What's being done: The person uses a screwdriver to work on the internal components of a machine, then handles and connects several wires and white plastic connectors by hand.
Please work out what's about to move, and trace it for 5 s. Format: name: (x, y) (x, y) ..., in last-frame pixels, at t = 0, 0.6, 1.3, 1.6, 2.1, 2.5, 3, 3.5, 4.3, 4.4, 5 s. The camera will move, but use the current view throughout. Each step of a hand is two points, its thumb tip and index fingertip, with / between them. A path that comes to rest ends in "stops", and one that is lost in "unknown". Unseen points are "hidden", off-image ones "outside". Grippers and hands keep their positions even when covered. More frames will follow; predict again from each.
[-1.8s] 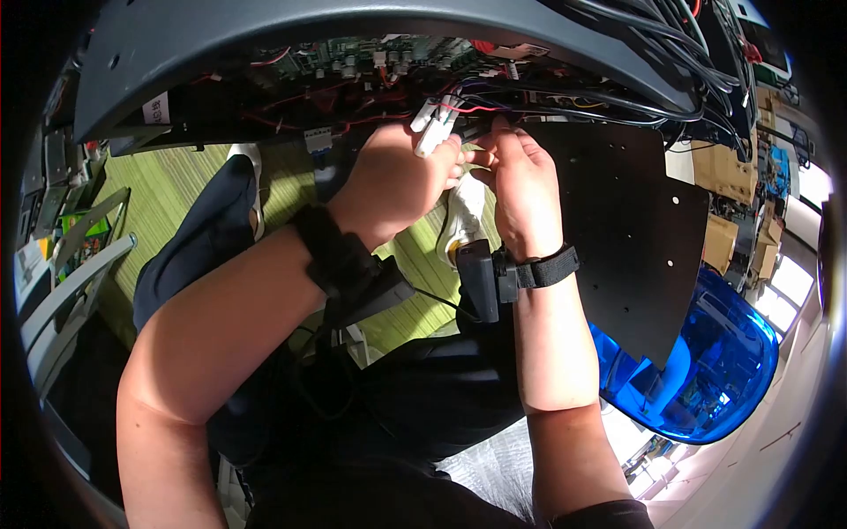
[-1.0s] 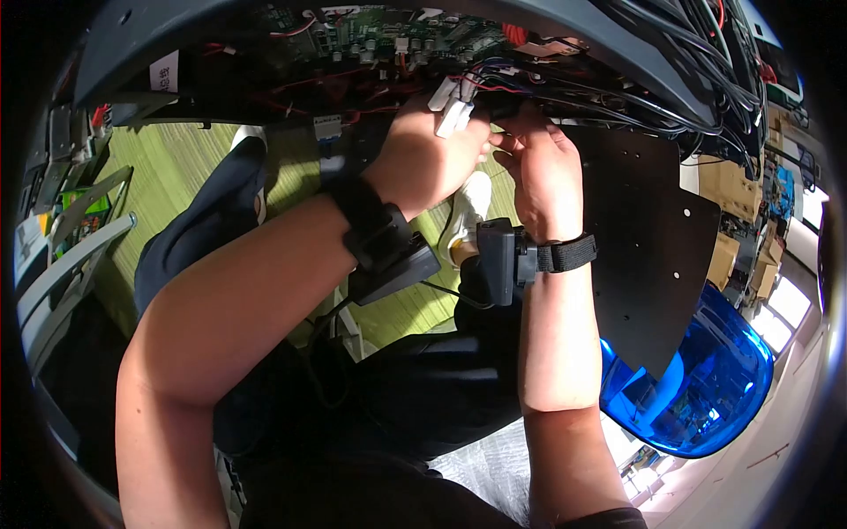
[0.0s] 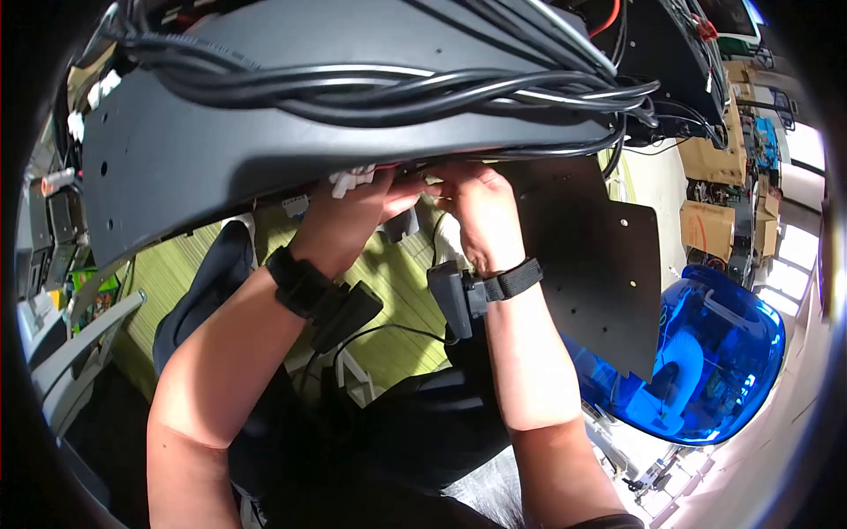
left hand: (400, 173)/(407, 158) (396, 175)/(406, 157) (389, 170)/(400, 159) (388, 176)/(394, 167) stops

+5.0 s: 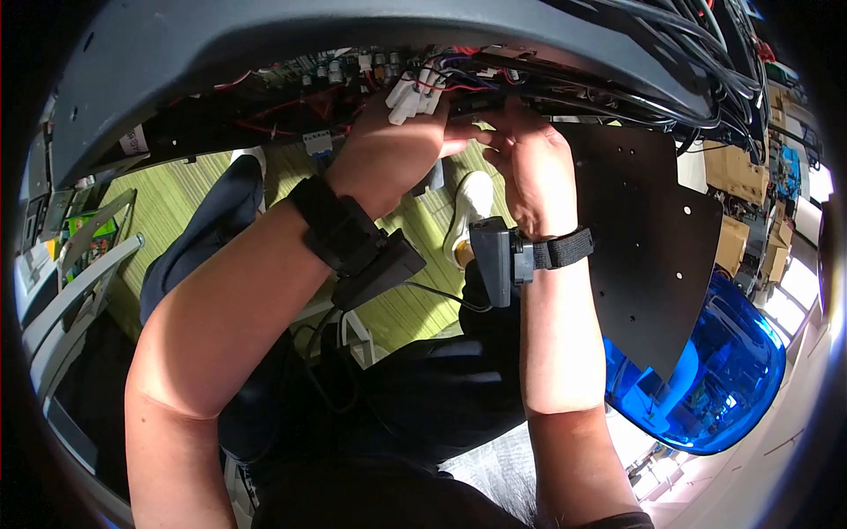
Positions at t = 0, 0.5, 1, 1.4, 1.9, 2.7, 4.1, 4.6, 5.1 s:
left hand: (451, 116)/(446, 109) (440, 164)/(440, 152) (450, 154)/(436, 149) (453, 153)/(424, 149) (450, 136)/(447, 108) (442, 102)/(453, 88) (440, 97)/(452, 92) (438, 101)/(458, 105) (443, 104)/(461, 108)

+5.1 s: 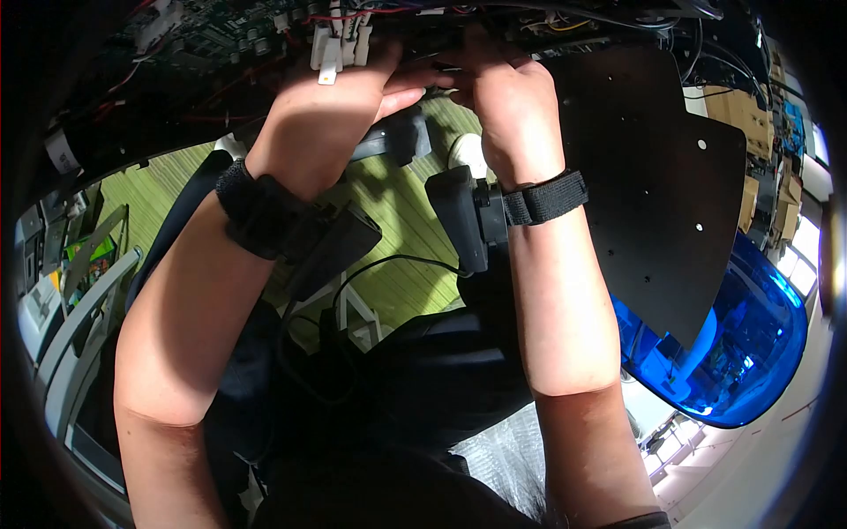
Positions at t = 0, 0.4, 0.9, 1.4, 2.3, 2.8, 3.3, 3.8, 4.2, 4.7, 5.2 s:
left hand: (389, 47)/(416, 51) (390, 44)/(415, 43) (387, 44)/(407, 48) (374, 89)/(389, 45) (410, 51)/(415, 57) (413, 65)/(407, 42) (400, 61)/(403, 38) (381, 81)/(401, 37) (398, 61)/(409, 46) stops

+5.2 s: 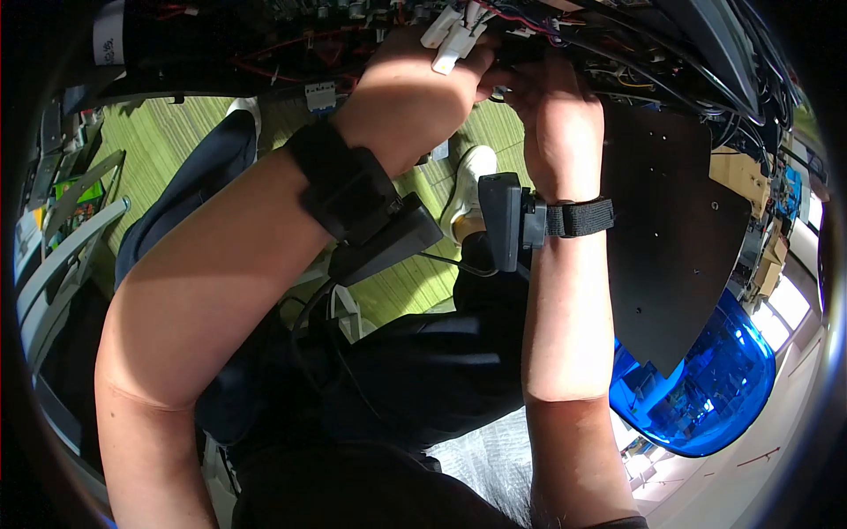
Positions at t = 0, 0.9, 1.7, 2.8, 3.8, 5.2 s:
left hand: (483, 69)/(490, 58) (486, 42)/(488, 33) (485, 45)/(490, 39) (483, 56)/(483, 51) (482, 79)/(475, 50) (487, 68)/(484, 49)
right hand: (544, 56)/(524, 56) (547, 61)/(530, 49) (528, 80)/(520, 54) (545, 59)/(526, 55) (544, 61)/(522, 61) (550, 63)/(528, 54)

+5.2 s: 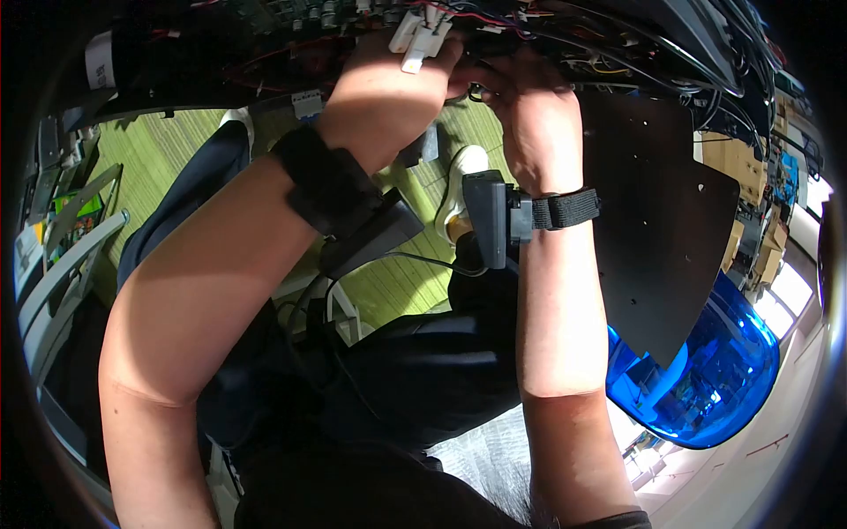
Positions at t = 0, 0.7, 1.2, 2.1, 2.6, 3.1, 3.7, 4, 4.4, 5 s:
black plug with thin wires: (488, 48) (494, 52) (496, 52) (494, 48) (492, 48) (493, 49) (494, 47) (493, 50) (485, 71) (464, 101)
left hand: (457, 66)/(455, 48) (461, 45)/(466, 41) (471, 54)/(474, 46) (465, 59)/(470, 51) (470, 44)/(474, 39) (467, 40)/(468, 37) (469, 41)/(470, 37) (466, 44)/(463, 38) (468, 84)/(466, 90) (443, 105)/(446, 105)
right hand: (522, 57)/(501, 50) (530, 55)/(507, 50) (526, 56)/(501, 50) (520, 55)/(500, 49) (525, 55)/(505, 47) (532, 51)/(505, 44) (531, 51)/(505, 44) (532, 51)/(505, 46) (514, 71)/(491, 79) (466, 109)/(477, 80)

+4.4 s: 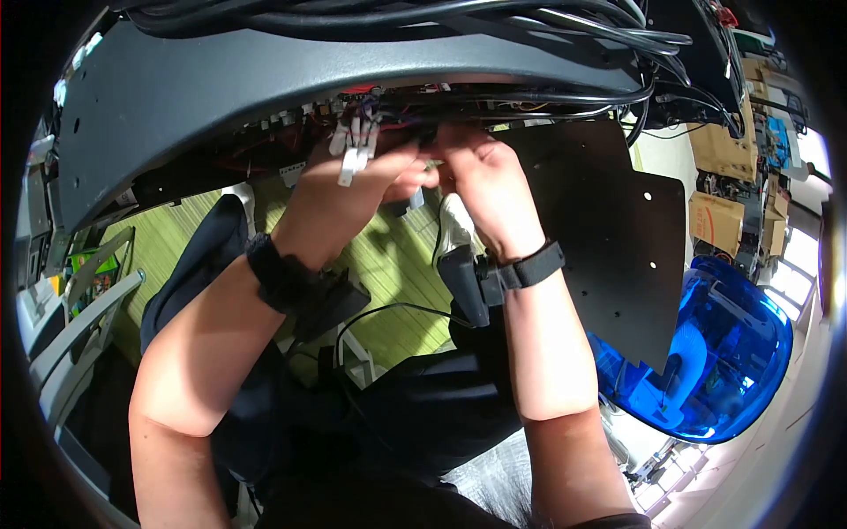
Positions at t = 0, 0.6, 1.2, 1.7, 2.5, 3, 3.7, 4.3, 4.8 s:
black cable bundle with white connectors: (355, 144) (355, 144) (374, 188) (391, 260) hidden outside (252, 9) hidden hidden
black plug with thin wires: (426, 135) (415, 163) (378, 186) (380, 189) (365, 183) (368, 182) (386, 174) (402, 162) (430, 131)
left hand: (408, 154)/(413, 155) (391, 176)/(398, 172) (373, 199)/(382, 193) (368, 208)/(378, 204) (340, 205)/(352, 193) (345, 203)/(357, 186) (364, 195)/(374, 187) (392, 169)/(400, 166) (404, 139)/(420, 142)
right hand: (451, 128)/(436, 139) (422, 168)/(429, 138) (462, 174)/(461, 124) (570, 196)/(506, 123) unknown

